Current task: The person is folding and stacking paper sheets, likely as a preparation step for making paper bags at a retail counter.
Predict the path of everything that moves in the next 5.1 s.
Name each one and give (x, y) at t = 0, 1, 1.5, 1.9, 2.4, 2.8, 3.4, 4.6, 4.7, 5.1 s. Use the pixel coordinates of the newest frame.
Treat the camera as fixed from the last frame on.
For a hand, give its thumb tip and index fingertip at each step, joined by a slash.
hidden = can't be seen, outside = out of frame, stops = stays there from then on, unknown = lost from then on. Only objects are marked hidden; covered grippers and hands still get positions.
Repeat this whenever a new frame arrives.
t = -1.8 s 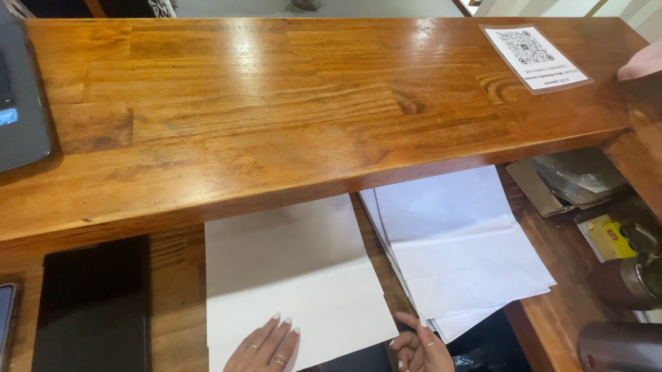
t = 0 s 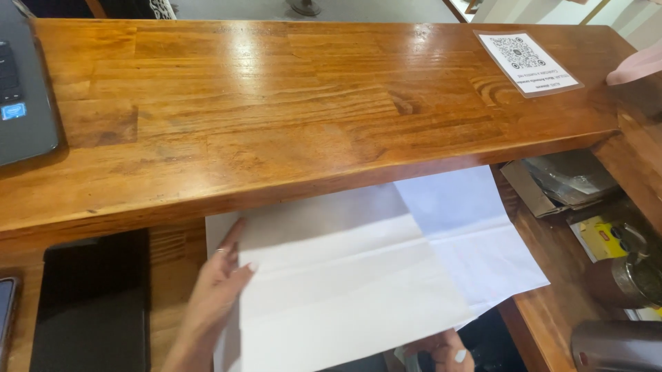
white paper bag: (339, 277) (298, 277) (298, 277) (298, 277) (298, 277) (298, 277) hidden hidden hidden hidden
white paper bag: (476, 232) (476, 232) (476, 232) (460, 230) (479, 228) (428, 269) (284, 283) (297, 274) stops
left hand: (257, 263)/(240, 222) (239, 296)/(230, 287) (323, 360)/(312, 317) (308, 359)/(302, 340) (311, 348)/(312, 343) (324, 336)/(316, 291) (211, 281)/(210, 259) (204, 277)/(180, 253) (195, 281)/(178, 259) (215, 299)/(207, 277)
right hand: (444, 348)/(438, 324) (504, 315)/(493, 313) (504, 316)/(490, 306) (506, 297)/(510, 302) (502, 284)/(514, 267) (466, 337)/(478, 314) (488, 338)/(466, 317) (490, 300)/(481, 310) (491, 301)/(482, 308) (498, 296)/(495, 302)

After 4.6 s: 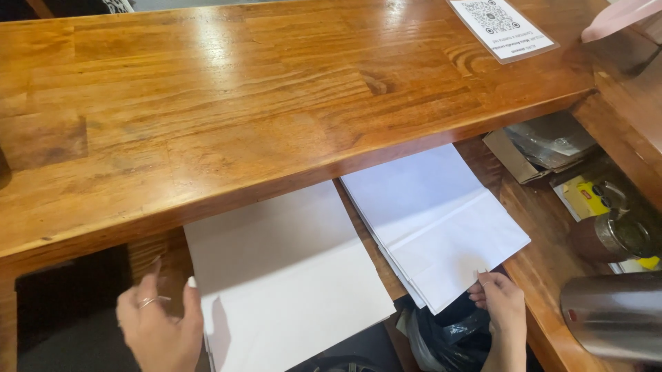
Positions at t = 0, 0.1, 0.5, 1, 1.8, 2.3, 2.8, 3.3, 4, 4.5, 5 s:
white paper bag: (434, 222) (435, 223) (437, 222) (435, 222) (437, 223) (396, 253) (277, 277) (287, 274) stops
white paper bag: hidden hidden hidden hidden hidden (438, 223) (438, 223) (438, 223) (438, 223) (442, 220) (481, 223)
left hand: (189, 285)/(159, 265) (179, 291)/(157, 272) (202, 307)/(191, 286) (223, 320)/(192, 293) (267, 318)/(256, 295) (285, 315)/(277, 283) (198, 310)/(175, 279) (211, 297)/(193, 274) (237, 316)/(229, 295) (284, 330)/(295, 319) (291, 345)/(308, 316)
right hand: (481, 272)/(473, 282) (482, 273)/(474, 280) (489, 267)/(486, 273) (505, 256)/(507, 243) (483, 250)/(497, 232) (446, 288)/(465, 276) (380, 304)/(382, 278) (386, 298)/(385, 284) (493, 276)/(477, 297) (493, 254)/(489, 254) (506, 275)/(528, 255)

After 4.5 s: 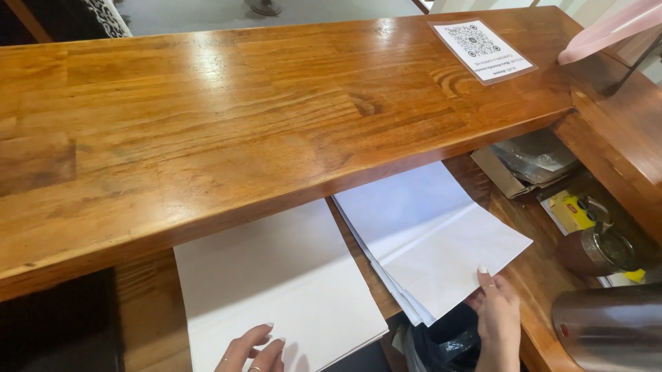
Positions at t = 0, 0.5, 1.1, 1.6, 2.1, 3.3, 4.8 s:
white paper bag: (429, 236) (467, 238) (303, 288) (269, 301) (276, 295) (276, 294) hidden
white paper bag: hidden (422, 247) (422, 247) (422, 247) (422, 247) (428, 236) (271, 308)
left hand: (272, 352)/(283, 340) (279, 368)/(296, 336) (252, 324)/(243, 300) (202, 314)/(178, 331) (206, 302)/(179, 305) (224, 360)/(224, 339) (197, 310)/(183, 317)
right hand: (481, 269)/(476, 268) (494, 290)/(514, 269) (364, 336)/(373, 299) (372, 329)/(375, 310) (373, 322)/(387, 313) (464, 272)/(472, 253) (374, 321)/(379, 299)

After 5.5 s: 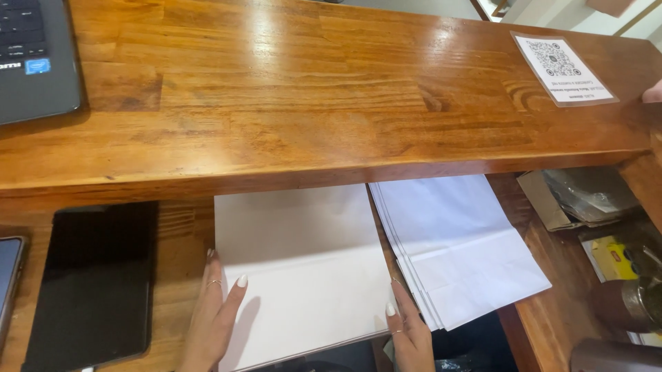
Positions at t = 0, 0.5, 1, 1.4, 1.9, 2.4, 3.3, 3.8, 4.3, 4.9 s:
white paper bag: (462, 246) (462, 246) (469, 241) (471, 245) (380, 274) (301, 276) (301, 267) stops
white paper bag: hidden hidden hidden hidden (492, 241) (492, 241) (492, 241) (492, 241) (488, 239) (475, 241)
left hand: (241, 278)/(214, 253) (244, 294)/(193, 251) (267, 297)/(237, 254) (288, 308)/(271, 264) (304, 301)/(297, 268) (226, 264)/(211, 247) (233, 314)/(226, 279) (283, 329)/(273, 289) (253, 324)/(241, 285) (273, 331)/(264, 294)
right hand: (390, 307)/(394, 283) (511, 318)/(543, 323) (506, 299)/(542, 296) (488, 293)/(507, 274) (420, 344)/(428, 317) (389, 322)/(400, 299) (479, 321)/(492, 313) (502, 312)/(506, 305) (505, 300)/(511, 287) (503, 287)/(515, 280)

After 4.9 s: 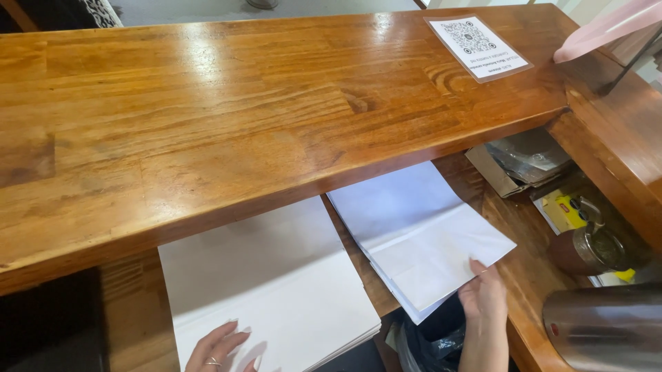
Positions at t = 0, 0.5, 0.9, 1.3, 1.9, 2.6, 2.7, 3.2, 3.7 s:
white paper bag: (422, 230) (431, 250) (291, 290) (255, 303) (268, 298) (268, 293) (268, 293) (268, 293) (262, 299)
white paper bag: hidden hidden (415, 243) (415, 243) (415, 243) (427, 233) (427, 233) (420, 233) (420, 233)
left hand: (253, 362)/(236, 327) (275, 356)/(270, 324) (229, 335)/(199, 299) (184, 329)/(168, 300) (193, 318)/(166, 294) (196, 342)/(158, 308) (197, 344)/(159, 311) (205, 349)/(168, 317) (202, 352)/(163, 319)
right hand: (469, 261)/(479, 252) (460, 299)/(474, 281) (364, 330)/(370, 306) (366, 327)/(372, 297) (382, 325)/(392, 300) (442, 293)/(441, 290) (440, 292)/(439, 289) (439, 307)/(423, 325) (352, 320)/(359, 285)

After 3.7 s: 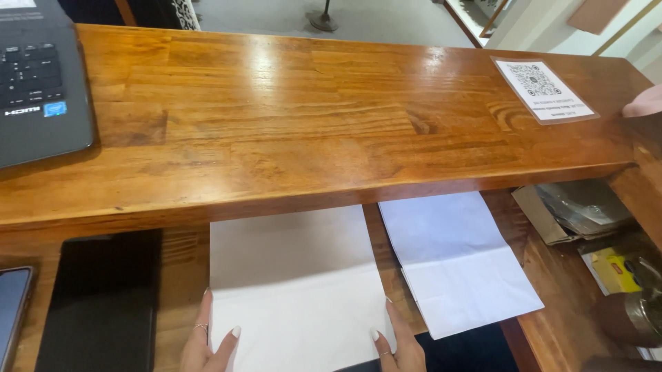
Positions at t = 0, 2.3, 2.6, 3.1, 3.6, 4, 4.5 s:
white paper bag: (298, 291) (496, 279) (472, 264) (453, 267) stops
left hand: (235, 329)/(205, 291) outside/(297, 320) outside/(294, 312) (291, 361)/(284, 311) outside/(288, 314) outside/(288, 312) outside/(283, 330)
right hand: (377, 332)/(389, 300) (519, 335)/(562, 320) (504, 302)/(514, 286) (531, 319)/(576, 327) (380, 349)/(396, 310) (427, 350)/(414, 308) (349, 353)/(363, 324)

